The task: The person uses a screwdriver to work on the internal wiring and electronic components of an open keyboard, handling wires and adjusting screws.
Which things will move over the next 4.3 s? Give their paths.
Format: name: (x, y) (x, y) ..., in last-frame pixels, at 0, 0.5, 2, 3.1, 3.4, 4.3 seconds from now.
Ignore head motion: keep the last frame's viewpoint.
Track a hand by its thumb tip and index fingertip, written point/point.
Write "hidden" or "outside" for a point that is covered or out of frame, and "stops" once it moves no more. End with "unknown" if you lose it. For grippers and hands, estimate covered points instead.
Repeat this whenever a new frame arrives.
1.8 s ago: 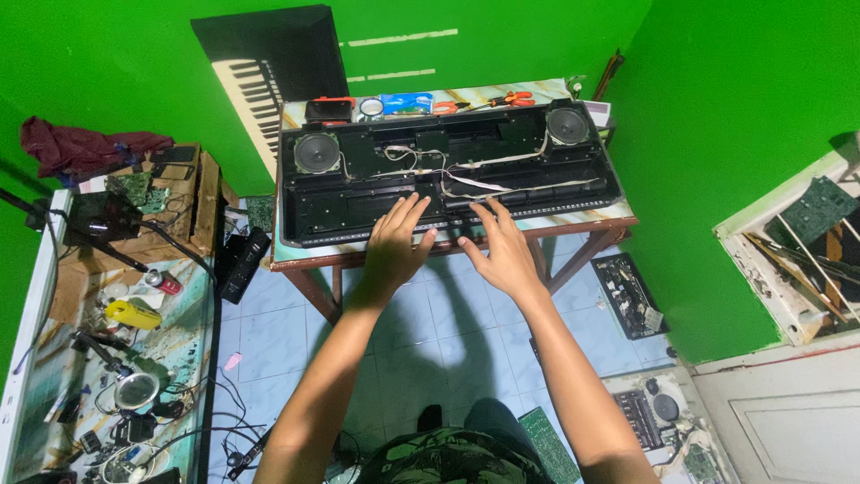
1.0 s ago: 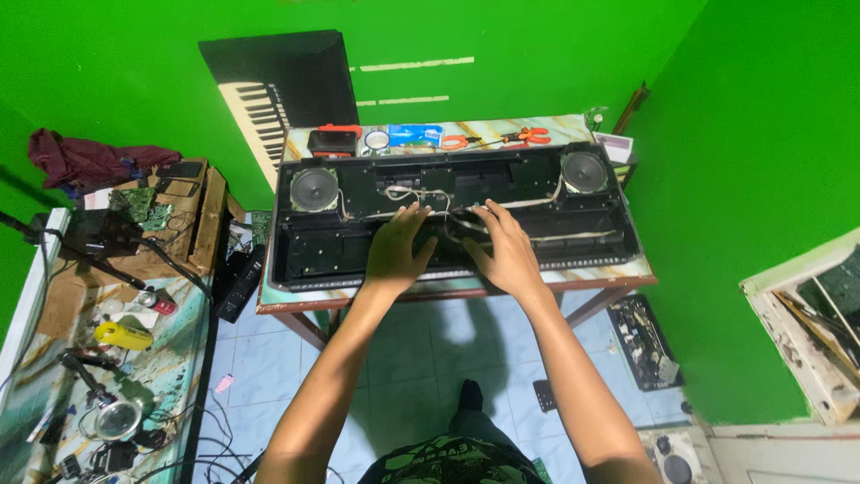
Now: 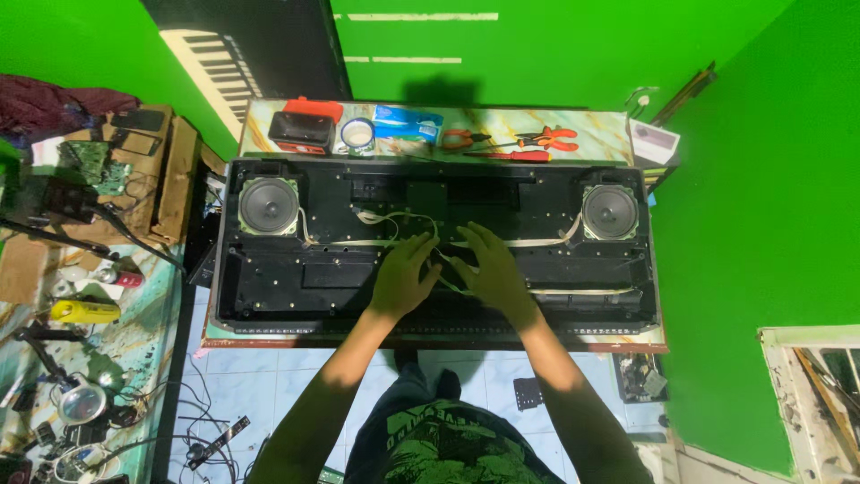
left hand: (439, 267)/(435, 239) (437, 276)/(439, 252) (445, 279)/(448, 261) (458, 226)/(460, 205) (474, 185)/(475, 166) (511, 148)/(509, 135)
right hand: (453, 263)/(463, 228) (445, 271)/(449, 254) (452, 283)/(450, 265) (471, 231)/(477, 212) (495, 192)/(499, 176) (517, 145)/(516, 143)

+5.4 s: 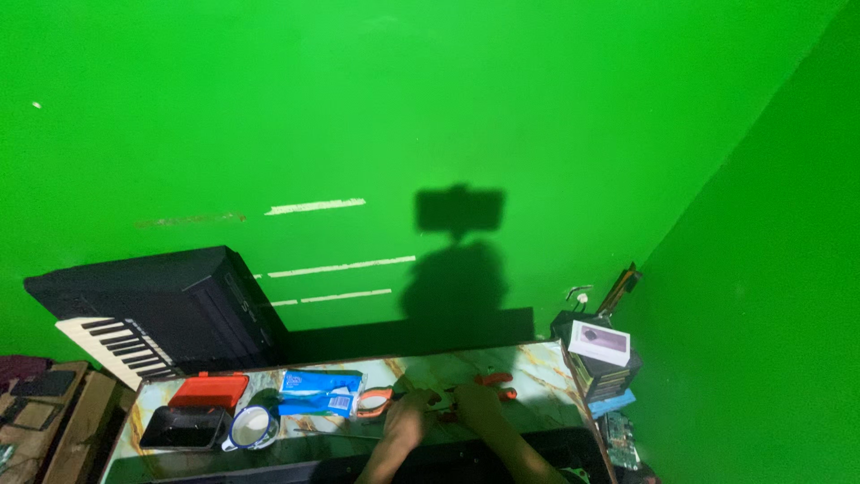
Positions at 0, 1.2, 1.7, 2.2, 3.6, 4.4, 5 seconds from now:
red screwdriver with yellow cap: (447, 417) (449, 414) (450, 420) (448, 413) outside outside outside
left hand: (430, 413)/(435, 391) (426, 421)/(433, 410) (428, 428)/(428, 419) (419, 417)/(430, 406) outside outside outside
right hand: (443, 414)/(459, 403) (449, 408)/(448, 391) (456, 415)/(465, 410) (473, 419)/(463, 404) outside outside outside

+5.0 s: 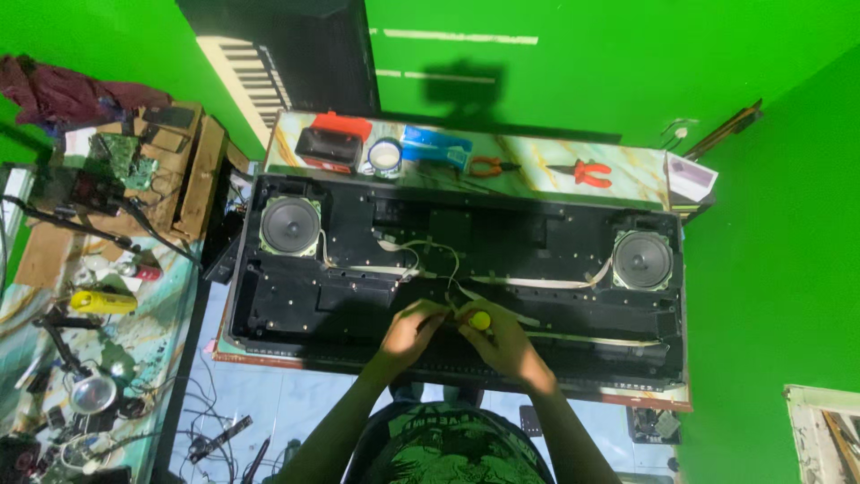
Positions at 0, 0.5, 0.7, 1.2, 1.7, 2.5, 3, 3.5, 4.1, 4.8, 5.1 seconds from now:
red screwdriver with yellow cap: (476, 320) (462, 320) (453, 322) (451, 325) (449, 325) (445, 330) (440, 330) (441, 331) (436, 338) stops
left hand: (438, 319)/(444, 310) (427, 322)/(429, 313) (426, 323)/(428, 315) (426, 328)/(429, 322) (425, 329)/(430, 323) (427, 342)/(428, 328) stops
right hand: (462, 332)/(461, 318) (448, 333)/(446, 320) (439, 334)/(438, 321) (438, 340)/(438, 326) (436, 341)/(436, 327) (431, 345)/(431, 330) (426, 347)/(428, 318) (430, 341)/(434, 321) (427, 345)/(431, 331) stops

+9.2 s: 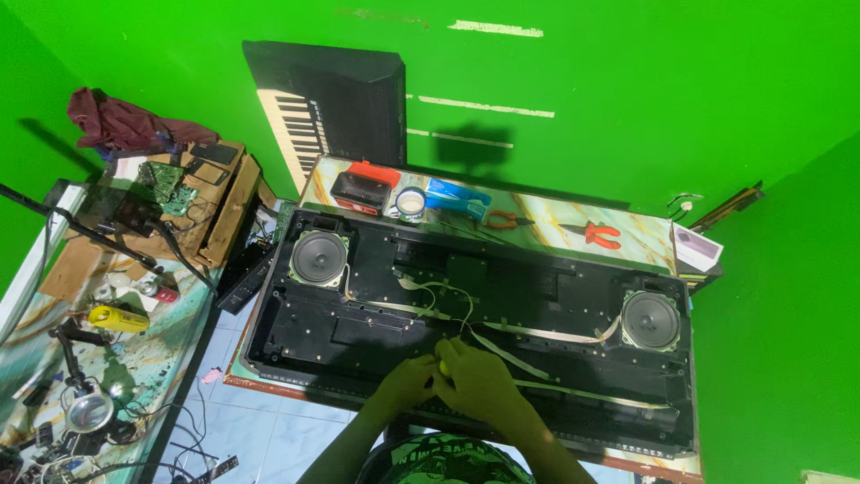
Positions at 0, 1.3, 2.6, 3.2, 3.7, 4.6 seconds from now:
right hand: (437, 376)/(442, 360) (425, 381)/(430, 353) (431, 380)/(428, 353) (432, 372)/(428, 341) (430, 373)/(424, 356) (437, 378)/(425, 360)

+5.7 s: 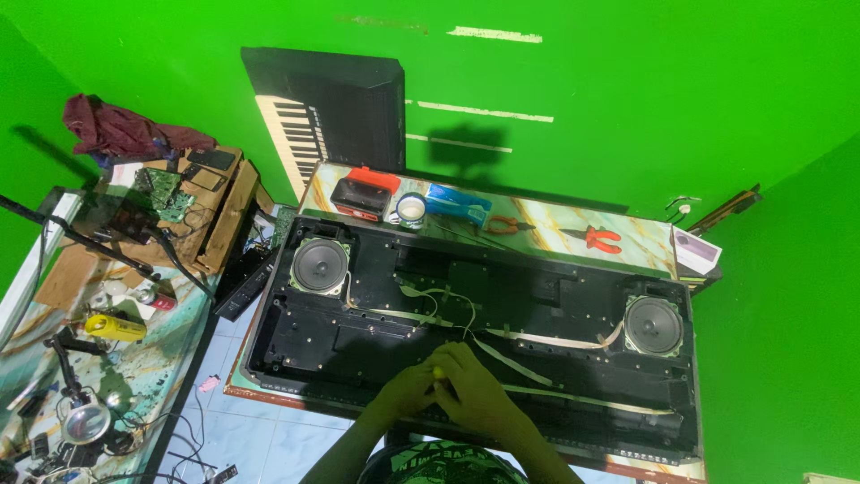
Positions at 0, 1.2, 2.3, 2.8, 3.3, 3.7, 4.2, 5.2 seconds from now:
right hand: (435, 390)/(429, 364) (437, 388)/(432, 363) (435, 380)/(427, 357) (436, 376)/(430, 360) (437, 378)/(436, 351) (438, 387)/(440, 368) (438, 381)/(442, 349) (431, 377)/(437, 356)

